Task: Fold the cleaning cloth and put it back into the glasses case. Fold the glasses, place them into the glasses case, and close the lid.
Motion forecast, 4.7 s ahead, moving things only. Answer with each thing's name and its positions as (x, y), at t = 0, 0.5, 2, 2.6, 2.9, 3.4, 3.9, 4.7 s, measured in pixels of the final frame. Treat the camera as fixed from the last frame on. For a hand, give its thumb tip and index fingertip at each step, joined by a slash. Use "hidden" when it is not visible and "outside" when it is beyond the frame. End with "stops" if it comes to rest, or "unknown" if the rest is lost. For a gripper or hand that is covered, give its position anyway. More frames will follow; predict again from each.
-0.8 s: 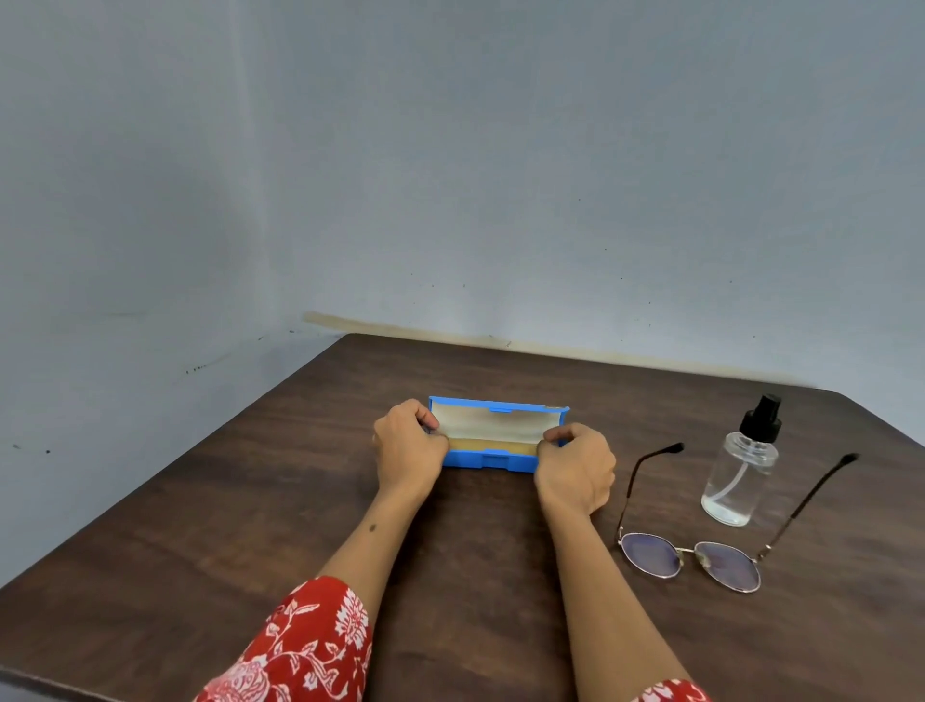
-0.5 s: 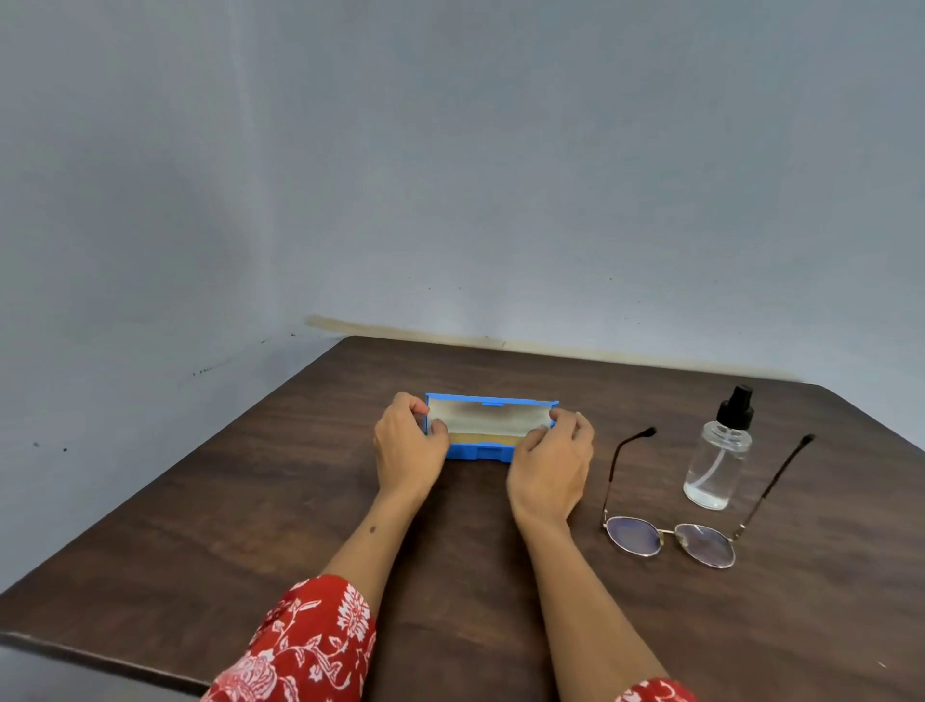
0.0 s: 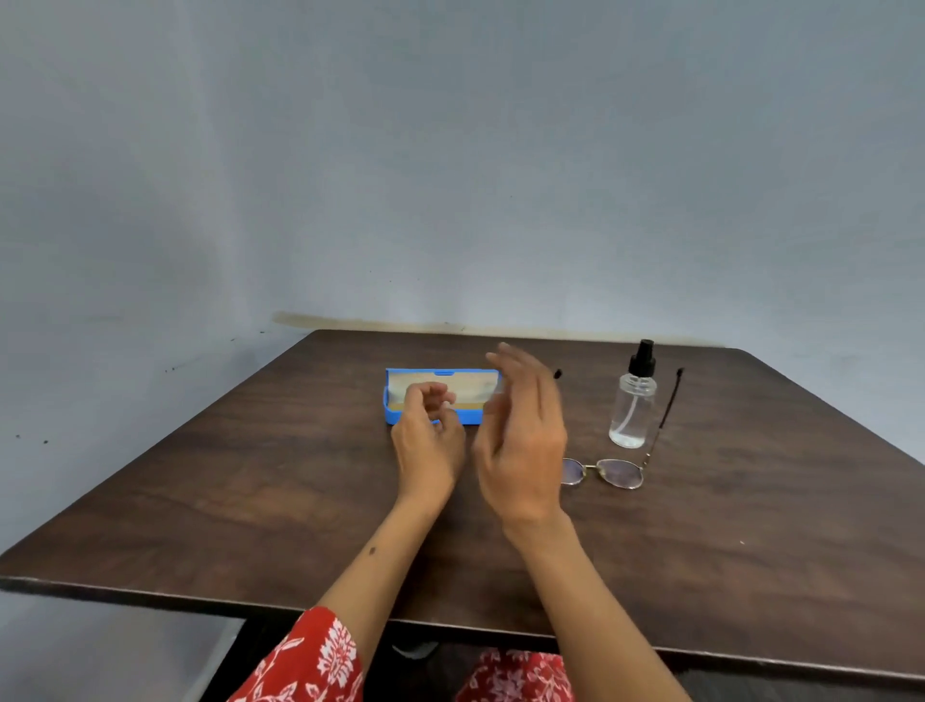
metal-framed glasses: (593, 469) (592, 470) (588, 474) (553, 434) (500, 425) (448, 411) (428, 382) (446, 384)
left hand: (441, 407)/(446, 392) (541, 443)/(530, 428) (527, 461)/(535, 430) (483, 414)/(486, 411) (441, 421)/(444, 412) (406, 420)/(405, 413) (393, 387)/(389, 381) (388, 395)/(391, 381)
right hand: (507, 386)/(495, 351) (646, 456)/(653, 432) (647, 458)/(620, 450) (606, 436)/(587, 425) (552, 432)/(547, 427) (508, 419)/(505, 409) (485, 390)/(484, 388) (508, 384)/(505, 386)

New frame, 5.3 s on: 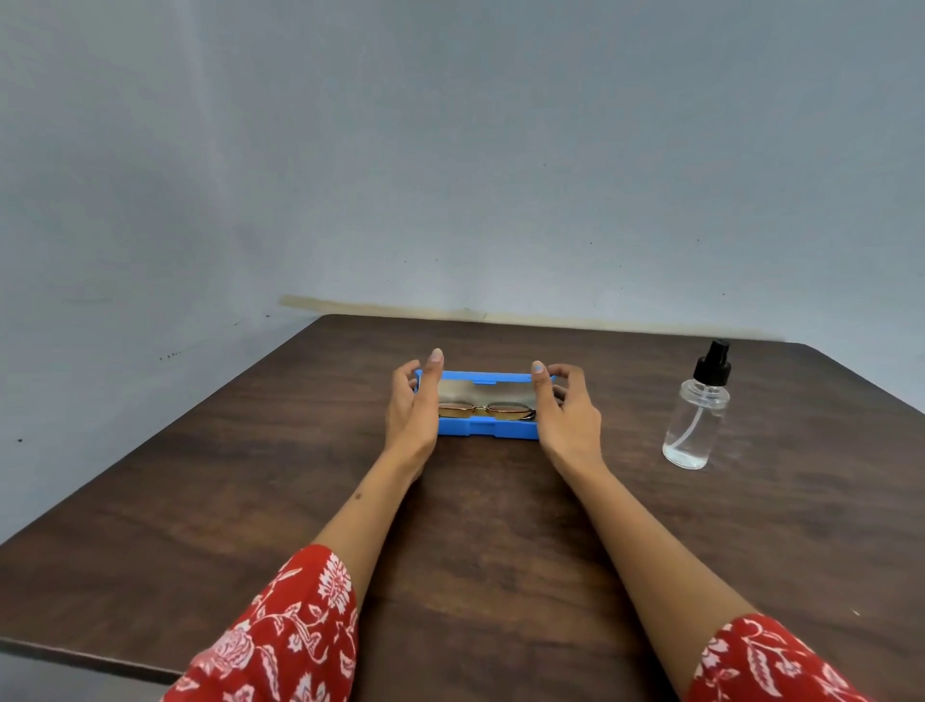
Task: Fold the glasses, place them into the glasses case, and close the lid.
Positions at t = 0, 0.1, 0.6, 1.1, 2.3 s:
blue glasses case: (486, 405) (498, 407) (540, 420) (531, 420) (531, 420)
left hand: (432, 350)/(421, 359) (442, 352)/(433, 364) (502, 378)/(474, 377) (499, 396)/(464, 381) (496, 403)/(464, 378)
right hand: (538, 362)/(544, 370) (554, 364)/(560, 376) (586, 387)/(606, 391) (575, 403)/(600, 386) (642, 373)/(769, 351)

